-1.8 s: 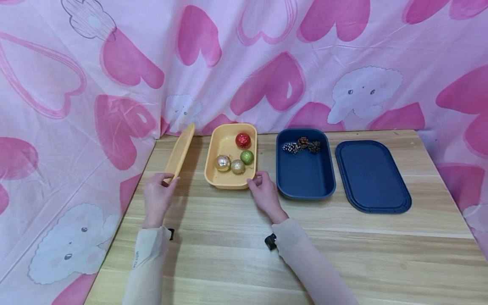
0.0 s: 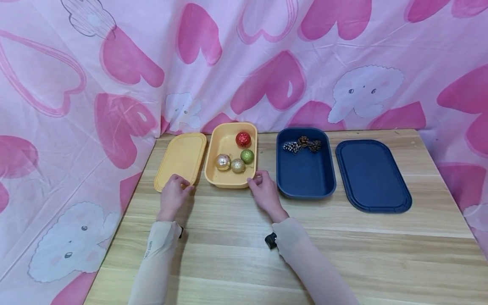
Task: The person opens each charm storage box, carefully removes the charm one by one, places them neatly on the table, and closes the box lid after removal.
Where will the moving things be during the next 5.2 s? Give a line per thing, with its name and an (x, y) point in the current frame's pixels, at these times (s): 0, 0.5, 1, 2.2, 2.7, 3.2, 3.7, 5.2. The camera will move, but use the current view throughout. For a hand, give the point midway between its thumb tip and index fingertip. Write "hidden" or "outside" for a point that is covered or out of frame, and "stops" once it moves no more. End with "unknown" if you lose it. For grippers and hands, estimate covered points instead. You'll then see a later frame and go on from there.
left hand: (189, 187) (192, 188) (192, 189) (194, 189) (195, 183) (199, 167) (212, 162) (226, 162)

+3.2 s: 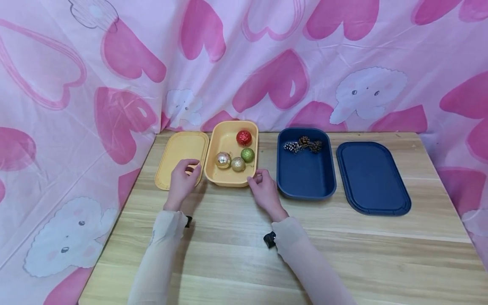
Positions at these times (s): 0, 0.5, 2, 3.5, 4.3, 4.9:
left hand: (199, 165) (213, 160) (226, 160) (223, 162) (223, 161) (222, 157)

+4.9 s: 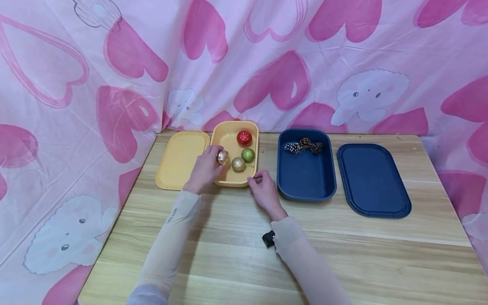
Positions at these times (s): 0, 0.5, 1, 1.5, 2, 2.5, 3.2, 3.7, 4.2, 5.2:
shiny gold ball ornament: (221, 158) (218, 156) (218, 158) (218, 162) (218, 169) (218, 178) (224, 194) (228, 203) stops
left hand: (223, 157) (220, 155) (221, 158) (220, 162) (220, 168) (221, 179) (224, 195) (229, 205) stops

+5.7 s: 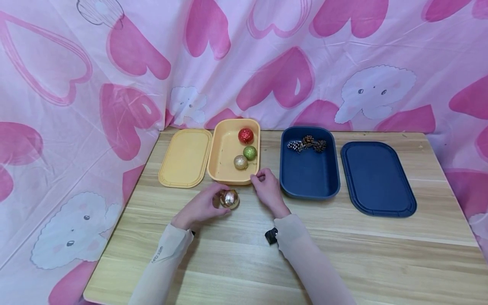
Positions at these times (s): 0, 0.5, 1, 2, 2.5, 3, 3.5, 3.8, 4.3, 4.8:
left hand: (230, 202) (230, 202) (229, 202) (224, 198) (229, 201) (227, 201) (220, 190) (219, 178) (230, 161) (237, 159)

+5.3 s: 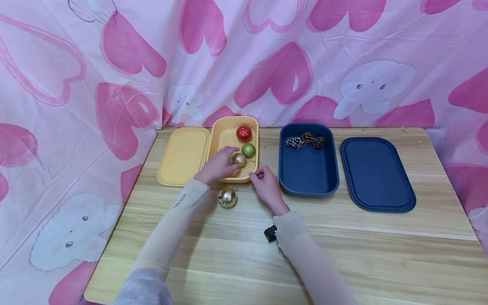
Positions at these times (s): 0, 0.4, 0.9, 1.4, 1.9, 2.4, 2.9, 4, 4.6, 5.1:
glittery gold ball ornament: (239, 160) (240, 160) (239, 160) (237, 162) (234, 160) (232, 161) (229, 163) (232, 172) (246, 187) (255, 202)
left hand: (240, 157) (240, 159) (240, 160) (240, 161) (238, 160) (235, 162) (232, 161) (235, 172) (248, 189) (257, 203)
right hand: (253, 174) (253, 174) (253, 174) (253, 174) (253, 174) (253, 174) (249, 176) (278, 168) (280, 174) (281, 176)

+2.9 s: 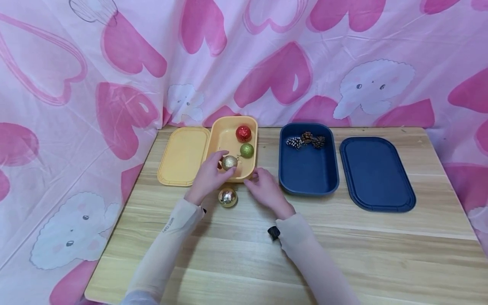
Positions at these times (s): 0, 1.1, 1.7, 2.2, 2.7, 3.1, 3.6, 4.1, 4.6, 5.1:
glittery gold ball ornament: (230, 163) (232, 172) (246, 187) (255, 201) (257, 204) (258, 202) stops
left hand: (232, 161) (235, 172) (248, 189) (257, 203) (260, 205) (261, 203) (262, 200) (262, 199) stops
right hand: (249, 176) (278, 168) (280, 173) (281, 175) stops

